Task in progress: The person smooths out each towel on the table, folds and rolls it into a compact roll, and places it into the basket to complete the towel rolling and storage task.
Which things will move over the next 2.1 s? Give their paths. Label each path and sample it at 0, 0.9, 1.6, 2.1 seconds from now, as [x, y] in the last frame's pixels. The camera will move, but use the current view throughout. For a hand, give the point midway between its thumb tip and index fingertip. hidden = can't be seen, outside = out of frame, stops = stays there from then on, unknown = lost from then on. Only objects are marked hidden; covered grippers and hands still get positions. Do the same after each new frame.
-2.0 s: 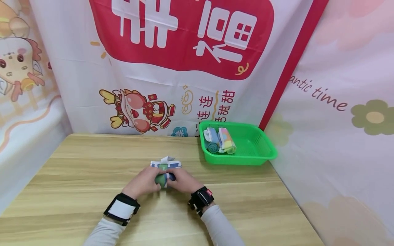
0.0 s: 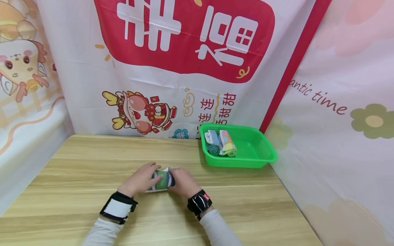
blue, green and white patterned towel: [161, 180] [210, 138] [245, 132] [240, 136]
left hand: [159, 171] [147, 164] [144, 166] [142, 164]
right hand: [165, 181] [209, 143] [244, 133] [239, 140]

